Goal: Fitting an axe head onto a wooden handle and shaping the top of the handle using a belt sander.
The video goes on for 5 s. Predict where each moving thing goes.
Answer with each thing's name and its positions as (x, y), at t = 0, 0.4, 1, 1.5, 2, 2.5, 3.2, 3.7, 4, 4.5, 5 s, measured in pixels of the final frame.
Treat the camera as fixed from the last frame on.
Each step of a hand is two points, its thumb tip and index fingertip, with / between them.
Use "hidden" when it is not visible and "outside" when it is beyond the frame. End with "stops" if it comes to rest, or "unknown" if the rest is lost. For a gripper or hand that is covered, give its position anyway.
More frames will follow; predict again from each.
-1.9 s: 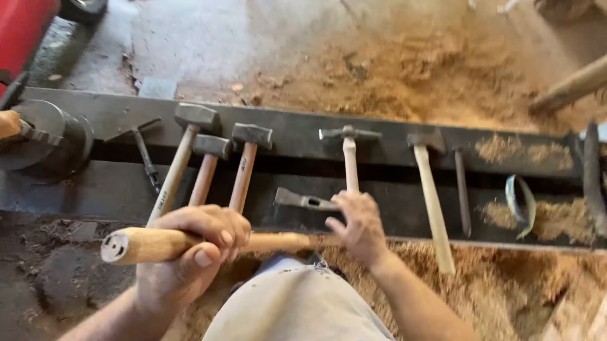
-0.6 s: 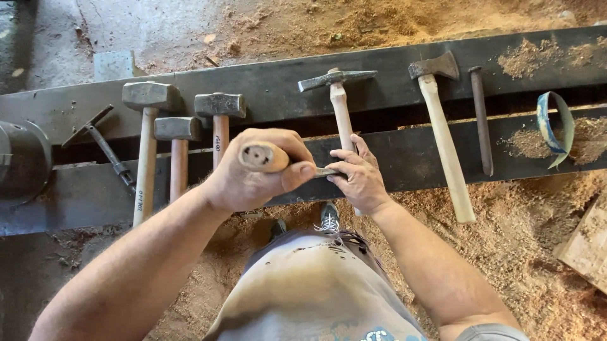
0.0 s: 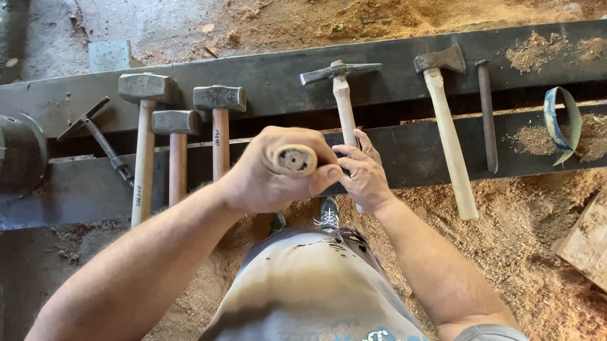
wooden handle with shaped end: (297, 162) (298, 159) (269, 151) (270, 156) (294, 146) (282, 154) (236, 154) (271, 146) (291, 154) (305, 158) (294, 161)
small metal axe head: hidden hidden hidden (324, 167) (307, 164) (305, 162) (302, 162) (302, 162) (302, 160) (303, 162) (329, 165)
left hand: (334, 170)/(337, 176) (332, 165)/(338, 172) (305, 159)/(312, 165) (310, 159)/(309, 170) (328, 149)/(323, 160) (318, 145)/(314, 156) (269, 151)/(271, 151) (304, 139)/(306, 145) (330, 147)/(328, 154) (344, 152)/(337, 159) (334, 149)/(338, 154)

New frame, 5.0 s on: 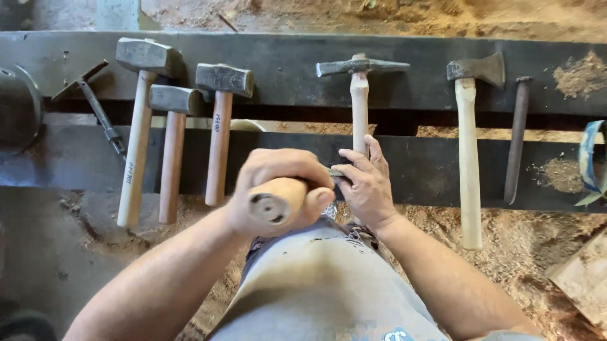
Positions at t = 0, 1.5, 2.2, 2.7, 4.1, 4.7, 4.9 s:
wooden handle with shaped end: (285, 194) (265, 176) (258, 187) (262, 201) (263, 197) (264, 167) (263, 166)
small metal axe head: (332, 172) (263, 161) (332, 173) (317, 171) (320, 171) (266, 160) (264, 159)
left hand: (333, 189)/(336, 192) (296, 196)/(298, 183) (301, 191)/(303, 196) (308, 204)/(305, 209) (310, 201)/(306, 206) (293, 183)/(299, 181) (285, 183)/(286, 180)
right hand: (334, 176)/(333, 168) (331, 171)/(354, 138) (329, 177)/(330, 170) (328, 177)/(329, 169) (328, 177)/(328, 170) (333, 172)/(350, 139) (326, 171)/(339, 136)

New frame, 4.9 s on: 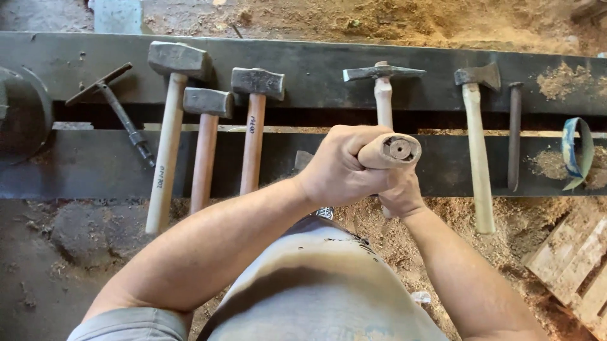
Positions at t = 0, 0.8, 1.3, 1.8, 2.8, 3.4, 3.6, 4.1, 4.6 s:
wooden handle with shaped end: (372, 153) (362, 162) (358, 162) (368, 163) (388, 160) (411, 154) (386, 158) (299, 183) (263, 211)
small metal axe head: (303, 160) (315, 161) (313, 159) (306, 162) (354, 172) (337, 167) (338, 167) (333, 168) (333, 168)
left hand: (394, 167)/(401, 163) (389, 170)/(381, 174) (390, 169)/(375, 175) (397, 170)/(380, 177) (428, 155)/(425, 162) (442, 151)/(427, 162) (413, 167)/(398, 169) (272, 196)/(300, 175) (291, 217)/(292, 181)
right hand: (363, 169)/(379, 135) (369, 160)/(373, 141) (364, 160)/(364, 144) (347, 163)/(343, 141) (371, 173)/(372, 167) (374, 170)/(376, 164) (375, 167)/(374, 162) (355, 196)/(358, 169) (355, 184)/(347, 188)

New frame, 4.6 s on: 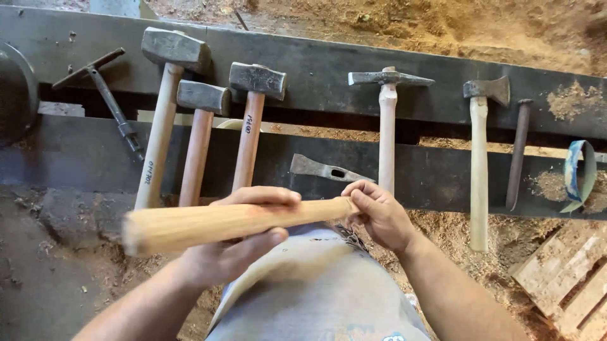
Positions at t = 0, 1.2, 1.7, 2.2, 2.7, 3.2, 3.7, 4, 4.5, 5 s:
wooden handle with shaped end: (254, 219) (348, 165) (366, 194) (407, 205) (403, 213) (399, 214) (400, 213) (397, 201) (418, 242) (317, 304)
small metal axe head: (330, 172) (349, 179) hidden hidden hidden hidden hidden hidden hidden (328, 176)
left hand: (282, 234)/(286, 194) (365, 177)/(353, 170) (383, 201)/(378, 182) (399, 208)/(377, 198) (358, 196)/(348, 191) (360, 200)/(347, 189) (363, 203)/(354, 190) (363, 197)/(354, 186) (363, 195)/(372, 175) (286, 183)/(324, 206)
right hand: (352, 193)/(344, 196) (357, 185)/(355, 174) (361, 184)/(360, 179) (408, 244)/(416, 171) (356, 212)/(368, 215) (349, 209)/(363, 221) (354, 213)/(365, 215) (356, 206)/(364, 204) (369, 249)/(376, 238) outside

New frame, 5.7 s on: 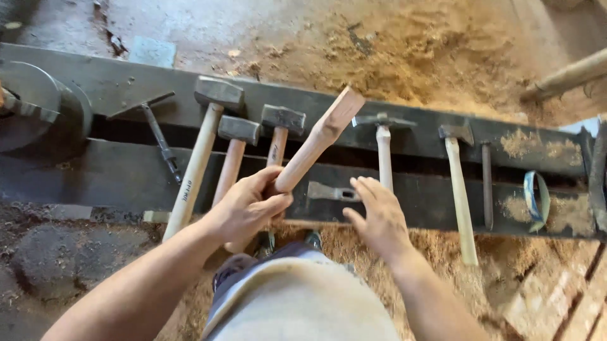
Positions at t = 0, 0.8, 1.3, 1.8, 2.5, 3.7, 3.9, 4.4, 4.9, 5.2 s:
wooden handle with shaped end: (289, 177) (289, 236) (295, 234) (278, 235) (272, 234) (302, 205) (296, 199) (276, 229) (272, 243) (276, 248)
small metal axe head: (340, 194) (381, 176) (374, 184) (367, 185) (366, 186) (332, 225) (334, 213) (348, 187) (344, 197) (340, 197)
left hand: (289, 201)/(296, 185) (279, 252)/(289, 230) (286, 248)/(295, 228) (273, 250)/(280, 234) (272, 253)/(273, 236) (302, 230)/(294, 234) (302, 220)/(296, 224) (282, 235)/(275, 244) (273, 254)/(266, 258) (277, 260)/(271, 264)
right hand: (343, 210)/(351, 180) (395, 177)/(367, 165) (390, 186)/(362, 175) (379, 190)/(356, 176) (361, 208)/(358, 197) (317, 247)/(337, 200) (322, 241)/(337, 193) (347, 208)/(351, 179) (344, 217)/(353, 186) (348, 217)/(348, 186)

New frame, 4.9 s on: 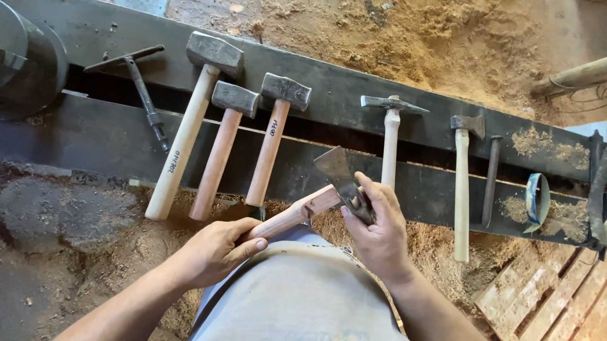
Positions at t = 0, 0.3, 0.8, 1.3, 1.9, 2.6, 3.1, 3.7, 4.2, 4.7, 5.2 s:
wooden handle with shaped end: (266, 230) (269, 236) (270, 236) (268, 236) (266, 235) (265, 237) (265, 237) (266, 236) (266, 239) (263, 245) (253, 246)
small metal axe head: (347, 189) (343, 188) (342, 183) (346, 178) (344, 177) (342, 182) (342, 181) (340, 183) (338, 186) (335, 184) (334, 178)
left hand: (266, 242)/(257, 245) (269, 249)/(262, 251) (269, 250)/(261, 252) (268, 250)/(255, 254) (267, 246)/(256, 252) (265, 250)/(253, 254) (265, 250)/(251, 256) (268, 248)/(254, 255) (267, 250)/(255, 256) (265, 256)/(253, 261) (254, 258)/(242, 264)
right hand: (345, 210)/(359, 178) (349, 210)/(353, 177) (348, 205)/(350, 174) (344, 200)/(354, 172) (341, 194)/(352, 170) (340, 199)/(351, 175) (339, 198)/(351, 174) (336, 199)/(348, 178) (338, 208)/(345, 182) (333, 200)/(340, 179) (338, 189)/(343, 176)

